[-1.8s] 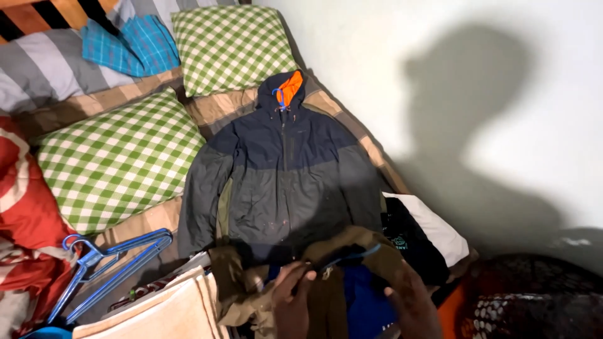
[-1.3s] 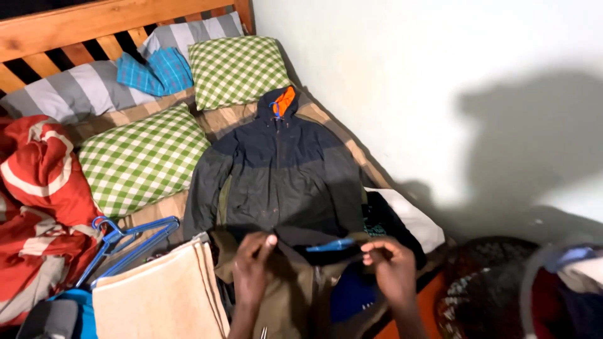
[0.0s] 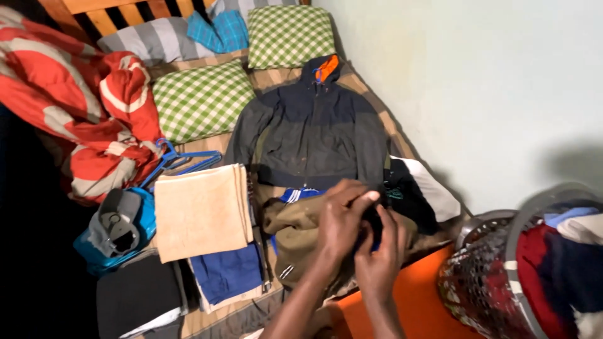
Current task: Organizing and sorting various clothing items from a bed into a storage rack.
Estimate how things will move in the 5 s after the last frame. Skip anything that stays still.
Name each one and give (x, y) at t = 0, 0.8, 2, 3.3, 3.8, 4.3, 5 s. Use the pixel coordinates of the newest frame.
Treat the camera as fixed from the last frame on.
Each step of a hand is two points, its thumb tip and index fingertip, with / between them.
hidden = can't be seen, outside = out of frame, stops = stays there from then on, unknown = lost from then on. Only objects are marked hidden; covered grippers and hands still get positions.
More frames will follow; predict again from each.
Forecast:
olive jacket with black lining: (311, 235) (319, 230) (315, 184) (333, 240) (317, 229) (342, 254) (344, 245)
left hand: (371, 194)/(366, 191) (374, 246)/(380, 245) (369, 191)/(368, 190) (325, 229)/(326, 237) (358, 238)/(346, 222) (325, 229)/(322, 228) (278, 188)/(261, 198)
right hand: (367, 226)/(378, 207) (396, 226)/(381, 219) (354, 242)/(344, 237) (360, 247)/(363, 238) (341, 255)/(350, 240) (362, 260)/(362, 251) (414, 237)/(399, 223)

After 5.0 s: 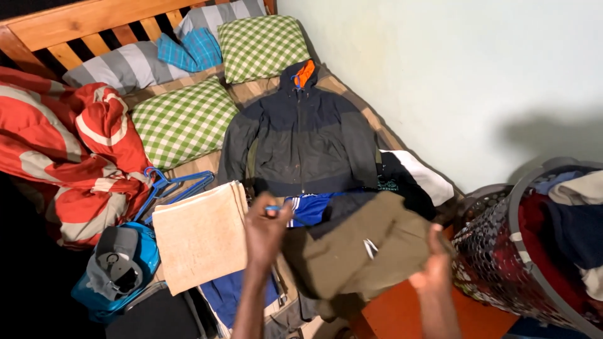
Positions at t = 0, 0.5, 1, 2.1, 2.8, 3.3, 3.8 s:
olive jacket with black lining: (363, 250) (387, 260) (344, 262) (324, 265) (380, 322) outside outside
blue plastic hanger: (276, 209) (213, 227) (212, 211) (219, 218) stops
left hand: (291, 205)/(275, 218) (167, 226)/(165, 237) (162, 237)/(170, 240) (315, 240)/(323, 222) (334, 284)/(335, 275) outside/(340, 338) outside
right hand: (433, 230)/(413, 219) (469, 232)/(446, 222) (354, 221)/(354, 225) (336, 270)/(349, 246) (454, 295)/(453, 294) outside/(459, 336) outside/(437, 330)

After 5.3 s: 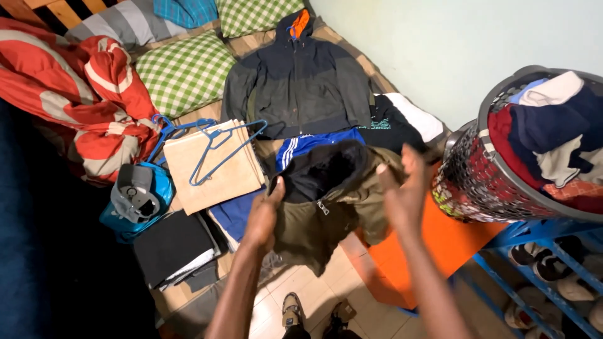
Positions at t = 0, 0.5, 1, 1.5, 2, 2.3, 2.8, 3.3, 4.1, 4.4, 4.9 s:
olive jacket with black lining: (325, 202) (322, 227) (318, 238) (317, 209) (325, 223) (318, 229) (288, 209) (308, 219) (321, 227) (322, 227) (336, 203)
left hand: (282, 181)/(294, 192) (294, 204)/(303, 202) (285, 210)/(290, 200) (322, 213)/(317, 211) (320, 209)/(323, 218) (298, 183)/(302, 190) (232, 146)/(242, 152) (300, 170)/(298, 185) (262, 170)/(270, 173) (241, 194)/(232, 196) (260, 200)/(246, 197)
right hand: (381, 168)/(390, 158) (331, 214)/(328, 224) (333, 217)/(328, 228) (329, 217)/(327, 232) (326, 225)/(326, 234) (344, 252)/(351, 263) (389, 266)/(397, 276) (328, 219)/(340, 201) (385, 200)/(380, 203) (425, 175)/(412, 174) (423, 143)/(411, 147)

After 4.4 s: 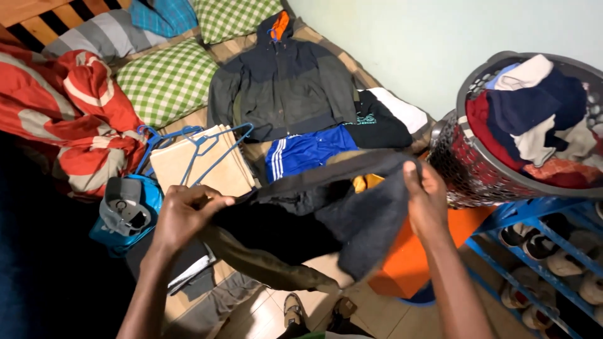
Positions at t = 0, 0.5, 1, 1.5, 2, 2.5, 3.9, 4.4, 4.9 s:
olive jacket with black lining: (311, 224) (323, 199) (324, 206) (322, 225) (319, 227) (324, 232) (321, 250) stops
left hand: (228, 197)/(219, 200) (249, 202)/(234, 200) (342, 275)/(338, 264) (348, 245)/(349, 264) (330, 219)/(353, 220) (341, 237)/(347, 245) (337, 229)/(343, 256) (340, 261)/(320, 239) (323, 247)/(320, 246)
right hand: (409, 165)/(397, 165) (402, 134)/(391, 139) (357, 127)/(353, 145) (356, 178)/(356, 173) (341, 244)/(344, 242) (344, 245)/(342, 242) (338, 264)/(340, 234) (336, 246)/(333, 237) (332, 250)/(330, 246)

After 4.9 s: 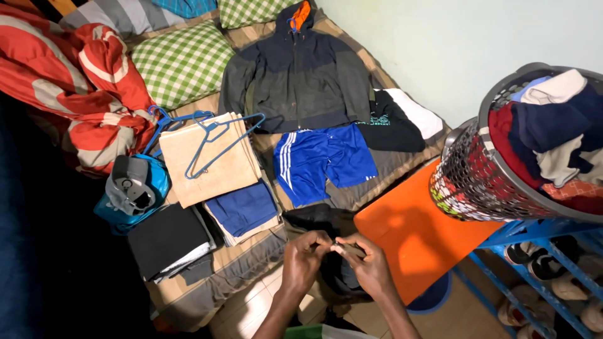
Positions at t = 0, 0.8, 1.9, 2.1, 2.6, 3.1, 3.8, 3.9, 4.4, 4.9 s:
olive jacket with black lining: (332, 250) (336, 254) (336, 256) (335, 255) (335, 253) (324, 242) (327, 253) (325, 256) (328, 259) (323, 261)
left hand: (332, 244)/(328, 243) (336, 249)/(336, 247) (331, 246)/(333, 238) (331, 241)/(336, 248) (338, 243)/(338, 251) (344, 264)/(345, 237) (330, 238)/(340, 256) (333, 245)/(338, 260) (339, 245)/(335, 257) (372, 289)/(371, 291)
right hand: (340, 248)/(338, 244) (341, 253)/(342, 244) (345, 250)/(348, 243) (343, 256)/(346, 244) (351, 255)/(355, 243) (333, 250)/(331, 253) (337, 255)/(335, 255) (335, 258)/(337, 262) (347, 262)/(356, 261) (362, 250)/(354, 262)

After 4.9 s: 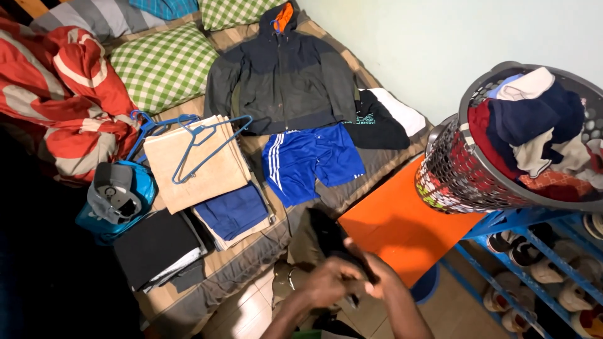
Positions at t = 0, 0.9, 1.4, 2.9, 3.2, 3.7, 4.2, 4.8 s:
olive jacket with black lining: (316, 259) (356, 237) (357, 244) (372, 243) (361, 231) (292, 192) (258, 170) (235, 154)
blue plastic hanger: (206, 145) (206, 145) (206, 145) (206, 145) (206, 145) (206, 145) (206, 145) (213, 133)
left hand: (365, 284)/(364, 285) (304, 197)/(326, 200) (390, 204)/(389, 197) (324, 226)/(322, 208) (268, 216)/(265, 185) (228, 177)/(226, 167) (216, 154)/(216, 149) (201, 150)/(203, 153)

